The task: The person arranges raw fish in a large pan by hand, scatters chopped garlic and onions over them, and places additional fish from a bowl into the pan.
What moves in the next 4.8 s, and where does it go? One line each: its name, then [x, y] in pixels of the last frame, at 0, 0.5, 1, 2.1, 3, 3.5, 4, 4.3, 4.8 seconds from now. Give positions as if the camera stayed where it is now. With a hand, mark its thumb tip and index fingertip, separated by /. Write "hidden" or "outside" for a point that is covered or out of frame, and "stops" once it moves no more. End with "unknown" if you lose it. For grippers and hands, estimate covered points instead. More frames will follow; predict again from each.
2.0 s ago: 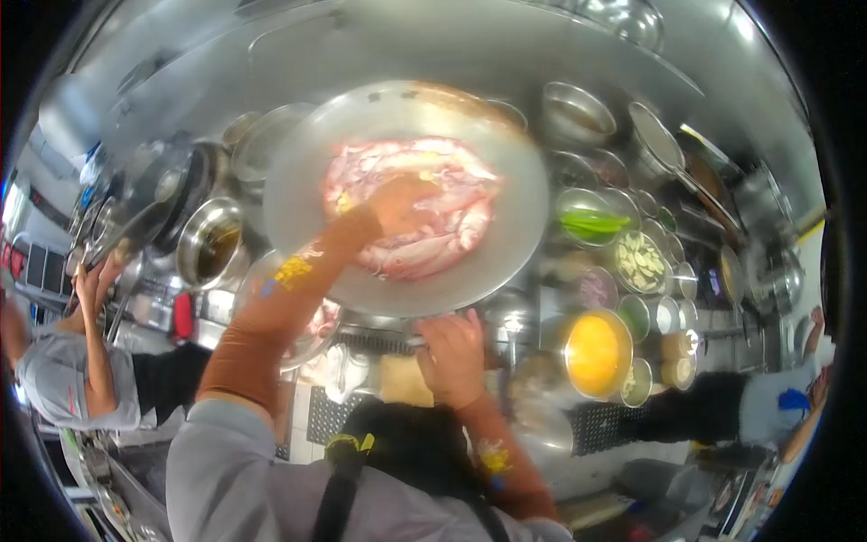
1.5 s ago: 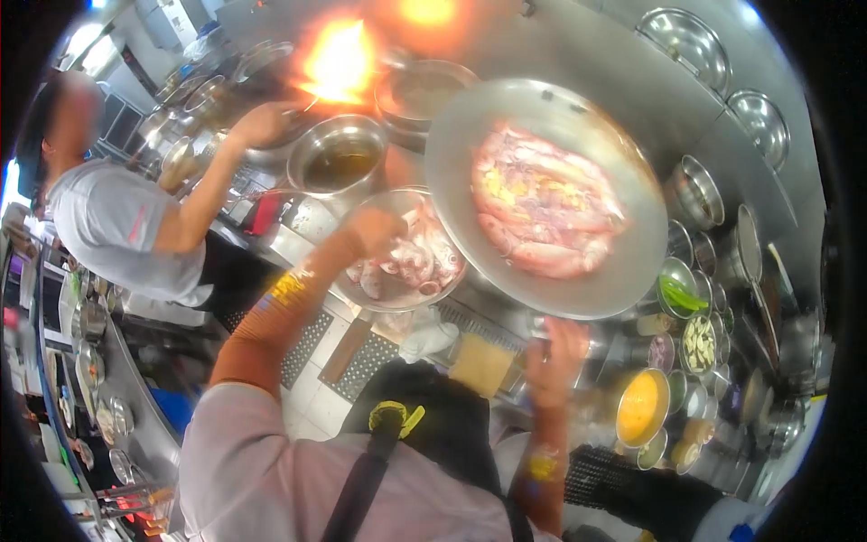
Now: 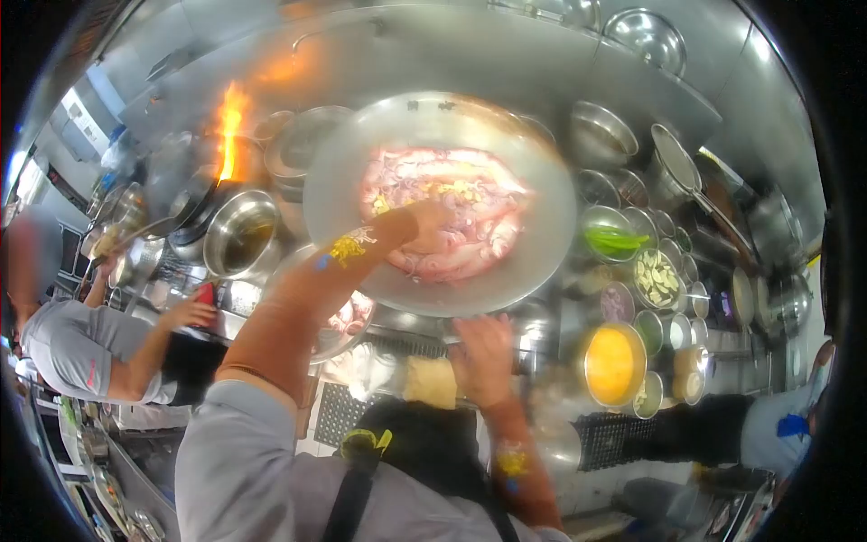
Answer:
small pink fish: hidden hidden hidden hidden [346, 299] [266, 263] [451, 184] [486, 215] [482, 223]
left hand: [450, 245]/[453, 231] [421, 218]/[430, 208] [450, 245]/[460, 243] [411, 238]/[411, 220] [352, 305]/[362, 288] [262, 267]/[255, 255] [442, 193]/[441, 168] [478, 220]/[476, 214] [465, 225]/[468, 212]

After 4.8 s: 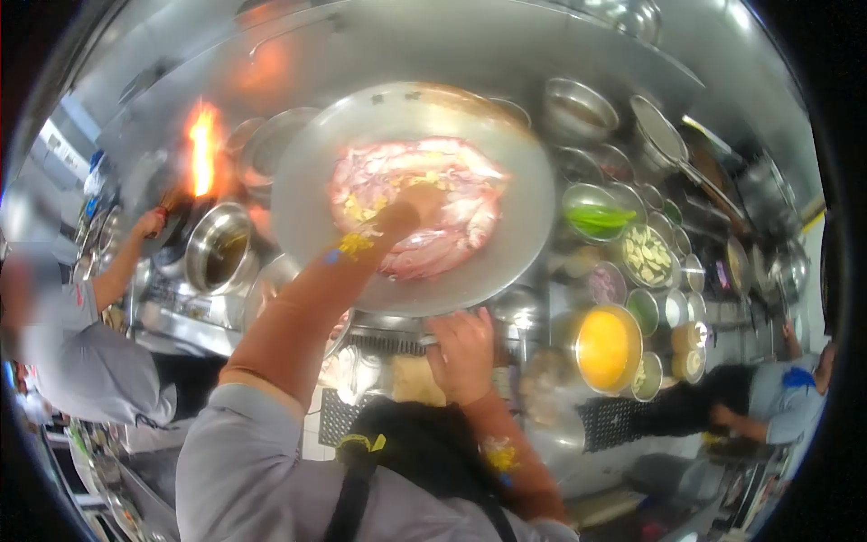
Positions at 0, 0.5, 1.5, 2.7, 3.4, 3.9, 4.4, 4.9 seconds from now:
slender pink fish: hidden hidden [320, 285] [425, 167] [468, 184] [457, 182] stops
small pink fish: hidden hidden hidden hidden hidden [283, 306] [308, 294] [307, 284]
left hand: [439, 217]/[442, 203] [268, 235]/[273, 232] [317, 282]/[320, 263] [423, 173]/[444, 159] [489, 189]/[484, 184] [255, 190]/[254, 171] [319, 303]/[316, 283] [309, 282]/[308, 297]

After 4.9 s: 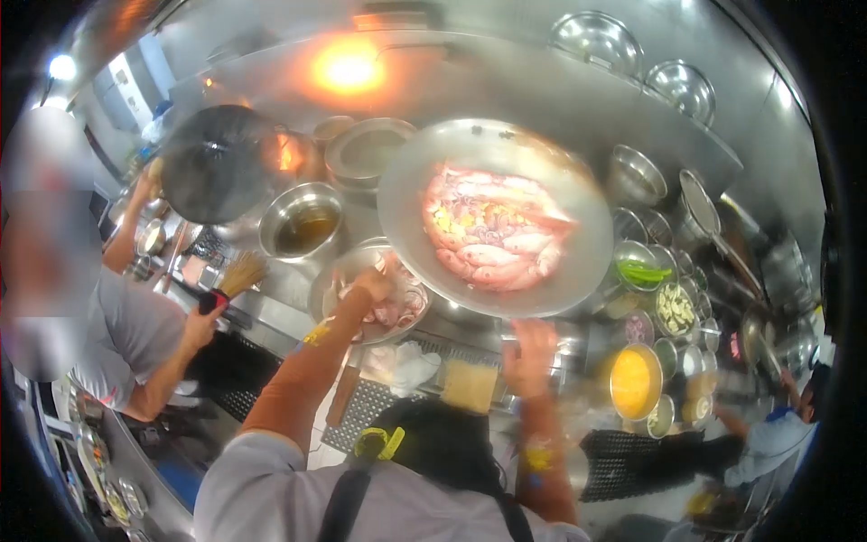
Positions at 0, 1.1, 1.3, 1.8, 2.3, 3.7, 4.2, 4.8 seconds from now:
small pink fish: [387, 275] [449, 206] stops
small pink fish: hidden hidden [380, 281] [368, 287] [365, 290] [468, 213] stops
left hand: [390, 273]/[383, 288] [456, 208]/[461, 175] [433, 175]/[428, 161] [365, 303]/[357, 297] [362, 298]/[365, 291] [467, 214]/[464, 204] [350, 231]/[351, 225] [364, 287]/[360, 280]

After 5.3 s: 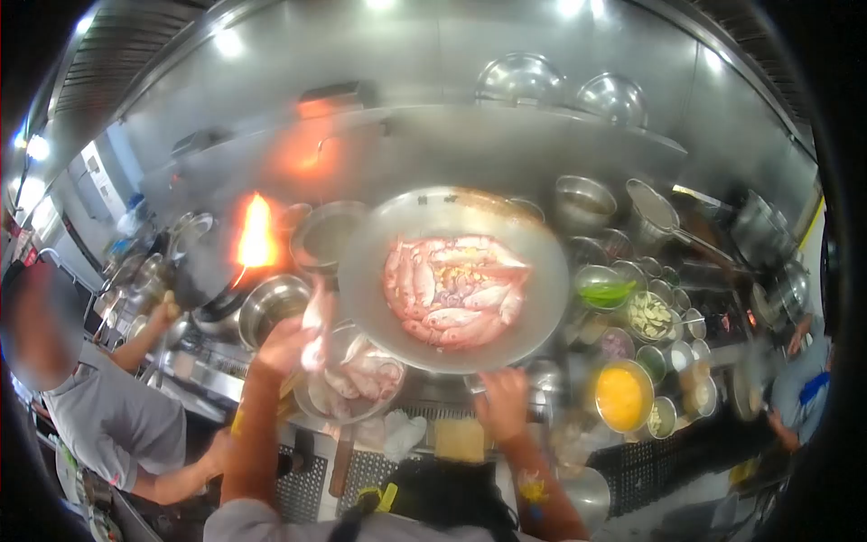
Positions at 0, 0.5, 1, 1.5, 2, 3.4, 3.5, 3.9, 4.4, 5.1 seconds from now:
small pink fish: [316, 327] [447, 304] [450, 287] [447, 274] [445, 287] stops
small pink fish: hidden hidden hidden hidden hidden [361, 364] [360, 365] [358, 353] [314, 350] [464, 277]
left hand: [314, 332]/[323, 328] [456, 322]/[451, 306] [459, 317]/[472, 289] [443, 275]/[442, 252] [452, 271]/[451, 246] [367, 387]/[370, 359] [370, 385]/[371, 351] [364, 382]/[373, 351] [301, 350]/[303, 338] [456, 265]/[464, 256]

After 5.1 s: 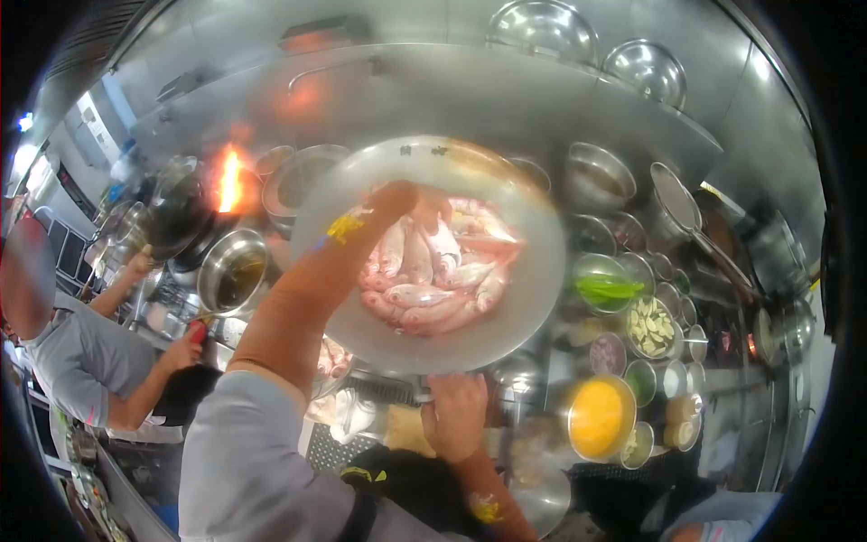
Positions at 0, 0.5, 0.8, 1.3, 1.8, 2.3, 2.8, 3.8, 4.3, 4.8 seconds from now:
small pink fish: hidden hidden hidden hidden [232, 373] [277, 357] [272, 350] [368, 213] [418, 205] [421, 205]
left hand: [429, 234]/[442, 223] [456, 274]/[453, 256] [441, 266]/[448, 255] [394, 267]/[399, 242] [210, 365]/[210, 357] [276, 353]/[265, 327] [278, 353]/[266, 321] [380, 223]/[384, 212] [432, 191]/[419, 176] [426, 201]/[425, 184]

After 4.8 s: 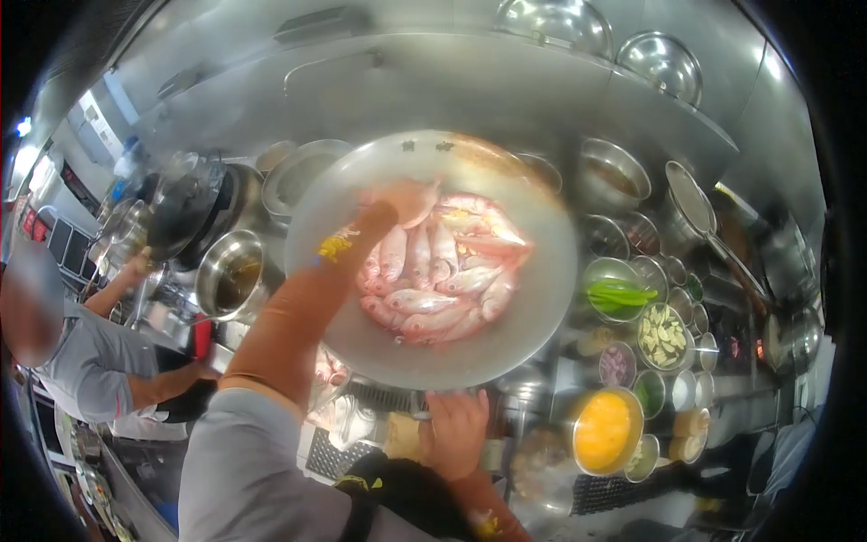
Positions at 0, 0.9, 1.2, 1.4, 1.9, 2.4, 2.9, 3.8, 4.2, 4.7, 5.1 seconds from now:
small pink fish: [336, 357] [336, 357] [326, 370] [324, 375] [301, 363] [296, 259] [396, 202] [391, 210] stops
left hand: [429, 202]/[428, 183] [283, 372]/[284, 366] [320, 394]/[321, 388] [319, 399]/[318, 394] [273, 367]/[289, 344] [271, 298]/[286, 270] [447, 211]/[450, 194] [384, 217]/[390, 196] [259, 309]/[262, 303] [313, 330]/[307, 318] [330, 331]/[311, 300]

